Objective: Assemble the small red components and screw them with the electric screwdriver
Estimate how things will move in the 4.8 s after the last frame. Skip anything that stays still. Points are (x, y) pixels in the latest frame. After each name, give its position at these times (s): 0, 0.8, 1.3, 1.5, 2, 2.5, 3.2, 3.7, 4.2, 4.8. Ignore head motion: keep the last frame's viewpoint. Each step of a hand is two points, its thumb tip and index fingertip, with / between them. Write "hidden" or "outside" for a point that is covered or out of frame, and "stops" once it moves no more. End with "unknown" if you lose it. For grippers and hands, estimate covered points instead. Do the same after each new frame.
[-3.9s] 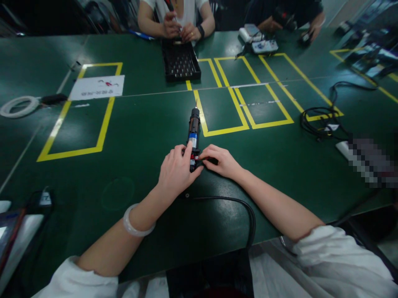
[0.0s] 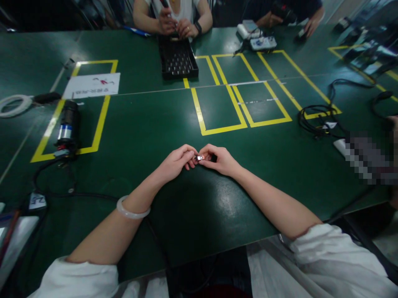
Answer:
black corded electric screwdriver with blue label: (66, 128) (66, 128) (66, 128) (66, 128) (66, 128) (66, 128) (66, 128) (66, 128) (65, 128) (112, 122)
left hand: (196, 152)/(198, 156) (200, 161)/(196, 155) (199, 162)/(195, 155) (199, 161)/(196, 154) (201, 161)/(196, 155) (199, 159)/(196, 153) (200, 158)/(197, 154) (98, 131)/(77, 120) (89, 147)/(65, 145) (138, 143)/(114, 131)

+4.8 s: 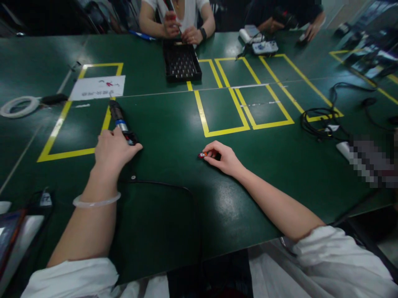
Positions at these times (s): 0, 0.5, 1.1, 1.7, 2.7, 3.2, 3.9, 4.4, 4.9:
black corded electric screwdriver with blue label: (121, 123) (187, 132) (196, 136) (194, 136) (114, 128) (89, 128) stops
small red component with metal tab: (203, 156) (203, 154) (201, 157) (197, 157) (116, 147) (95, 147) (150, 143) (205, 159) (205, 156)
left hand: (143, 144)/(120, 132) (192, 160)/(184, 137) (198, 165)/(192, 142) (198, 159)/(190, 139) (124, 146)/(108, 134) (104, 145)/(83, 137) (149, 138)/(152, 134) (203, 153)/(205, 149) (205, 157)/(203, 158)

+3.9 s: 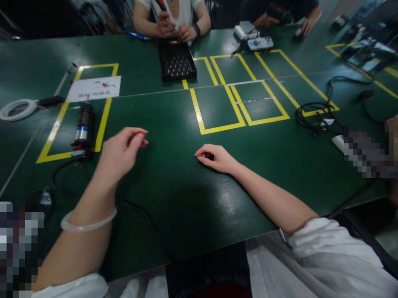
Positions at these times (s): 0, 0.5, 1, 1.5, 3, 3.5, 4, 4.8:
black corded electric screwdriver with blue label: (83, 129) (83, 129) (83, 129) (83, 129) (83, 129) (101, 126) (117, 122) (191, 134)
small red component with metal tab: (145, 142) (200, 156) stops
left hand: (144, 136)/(147, 133) (197, 150)/(200, 146) (200, 154)/(199, 154) (200, 156)/(197, 152) (128, 137)/(111, 125) unknown
right hand: (200, 159)/(196, 158) (199, 160)/(199, 156) (198, 159)/(199, 153) (200, 156)/(199, 150) (200, 156)/(200, 152) stops

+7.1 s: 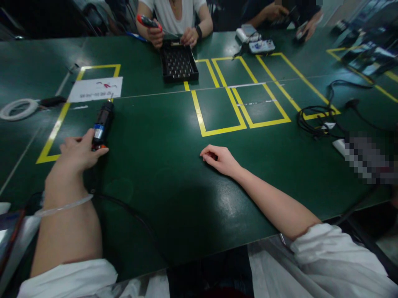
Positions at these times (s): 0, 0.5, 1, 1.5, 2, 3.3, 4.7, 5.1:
small red component with metal tab: (101, 147) (96, 146) (93, 145) (193, 156) (198, 158) stops
left hand: (111, 141)/(96, 132) (109, 142)/(87, 140) (102, 143)/(90, 145) (191, 158)/(195, 143) (195, 155)/(198, 156) (199, 164)/(196, 156) unknown

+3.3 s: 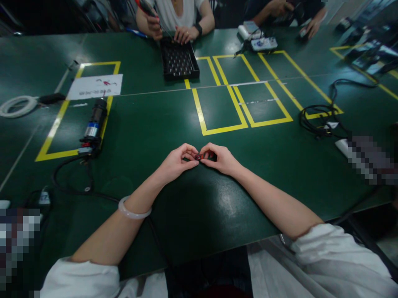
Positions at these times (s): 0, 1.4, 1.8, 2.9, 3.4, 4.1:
black corded electric screwdriver with blue label: (93, 126) hidden (94, 125) (194, 136) stops

